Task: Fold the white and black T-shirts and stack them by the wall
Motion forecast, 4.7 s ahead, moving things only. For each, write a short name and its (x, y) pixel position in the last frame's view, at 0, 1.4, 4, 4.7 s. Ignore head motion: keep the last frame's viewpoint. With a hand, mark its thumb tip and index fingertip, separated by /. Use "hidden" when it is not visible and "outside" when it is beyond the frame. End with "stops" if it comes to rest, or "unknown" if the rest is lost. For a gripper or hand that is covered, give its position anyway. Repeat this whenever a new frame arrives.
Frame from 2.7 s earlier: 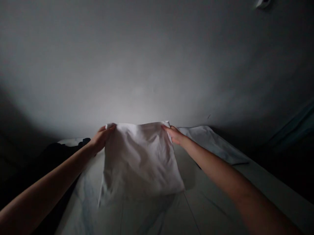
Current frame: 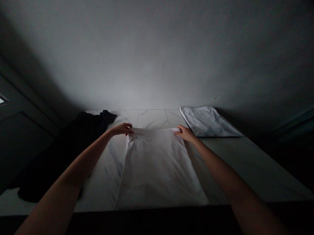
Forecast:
white T-shirt: (158, 167) (154, 157) (206, 119) (203, 122)
left hand: (134, 133)/(130, 132) (137, 129)/(132, 127) (199, 127)/(190, 120) (205, 122)/(202, 116)
right hand: (174, 132)/(178, 131) (176, 129)/(176, 128) (236, 124)/(236, 127) (206, 116)/(206, 113)

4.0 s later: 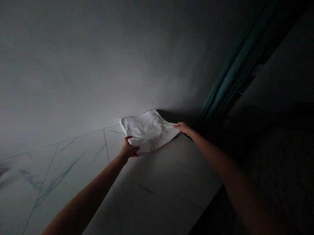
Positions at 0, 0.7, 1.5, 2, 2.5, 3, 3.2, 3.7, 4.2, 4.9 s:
left hand: (141, 144)/(131, 138) (147, 135)/(144, 128) (131, 129)/(123, 126) (151, 142)/(147, 134) outside outside outside outside outside (9, 205)/(25, 193)
right hand: (173, 126)/(174, 129) (148, 127)/(149, 123) (147, 121)/(149, 117) unknown

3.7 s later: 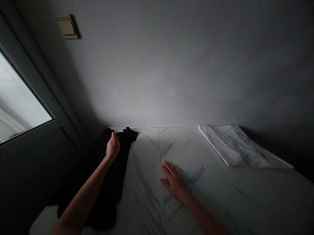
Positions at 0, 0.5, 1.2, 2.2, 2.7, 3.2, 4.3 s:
black T-shirt: (96, 183) (126, 182) (165, 184) (153, 190) (162, 168) (174, 133) (196, 114)
left hand: (119, 137)/(119, 136) (189, 178)/(192, 176) (159, 148)/(161, 146) (151, 146)/(146, 141) unknown
right hand: (162, 179)/(161, 166) (185, 159)/(177, 168) (211, 178)/(205, 172) (210, 181)/(210, 172) (255, 141)/(243, 132) (312, 47)/(284, 64) unknown

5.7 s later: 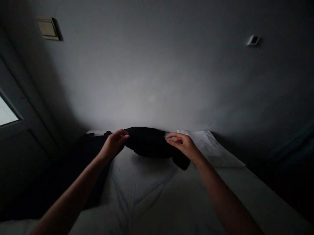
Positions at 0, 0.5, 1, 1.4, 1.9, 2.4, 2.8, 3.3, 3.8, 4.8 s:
black T-shirt: (150, 144) (150, 158) (146, 158) (146, 161) (147, 160) (148, 157) (148, 158) (147, 140) (151, 114) (164, 174)
left hand: (130, 136)/(127, 138) (150, 146)/(146, 143) (146, 145)/(144, 143) (148, 143)/(151, 142) (154, 149)/(153, 147) (148, 141)/(146, 142) (143, 140)/(142, 141) (110, 130)/(115, 126) (113, 70)/(109, 71) unknown
right hand: (167, 140)/(166, 138) (152, 143)/(152, 143) (152, 143)/(151, 142) (151, 142)/(150, 144) (161, 143)/(160, 141) (162, 141)/(160, 143) (163, 142)/(163, 144) (193, 116)/(194, 118) (211, 76)/(212, 78) (289, 119)/(271, 122)

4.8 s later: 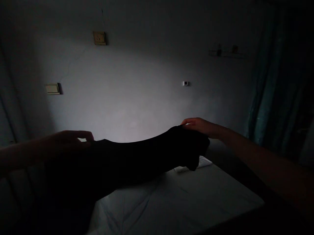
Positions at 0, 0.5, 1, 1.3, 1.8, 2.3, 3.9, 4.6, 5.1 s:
black T-shirt: (132, 163) (133, 178) (141, 194) (141, 190) (141, 189) (140, 193) (141, 197) (139, 190) (139, 190)
right hand: (180, 126)/(181, 128) (162, 126)/(165, 127) (154, 155)/(154, 157) (154, 151)/(155, 152) (158, 152)/(158, 151) (174, 173)/(173, 172) (200, 222)/(192, 219) (152, 178)/(155, 170) (151, 178)/(153, 171)

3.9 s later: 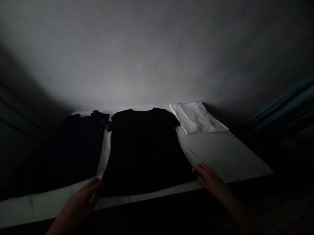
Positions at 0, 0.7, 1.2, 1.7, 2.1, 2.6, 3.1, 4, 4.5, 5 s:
black T-shirt: (145, 151) (143, 146) (143, 146) (143, 146) (143, 146) (139, 136) (141, 135) (143, 141) (143, 141) (140, 144)
left hand: (95, 194)/(102, 190) (127, 138)/(124, 130) (131, 138)/(128, 130) (125, 122)/(123, 117) (157, 120)/(157, 119) (176, 126)/(175, 121) (175, 122)/(174, 119) (148, 120)/(146, 117) (125, 118)/(127, 114) (114, 119)/(111, 118)
right hand: (201, 177)/(193, 173) (156, 135)/(160, 128) (156, 135)/(158, 128) (160, 116)/(160, 113) (174, 113)/(173, 112) (170, 111)/(169, 111) (169, 113)/(172, 112) (157, 117)/(155, 113) (156, 114)/(157, 110) (123, 121)/(123, 117)

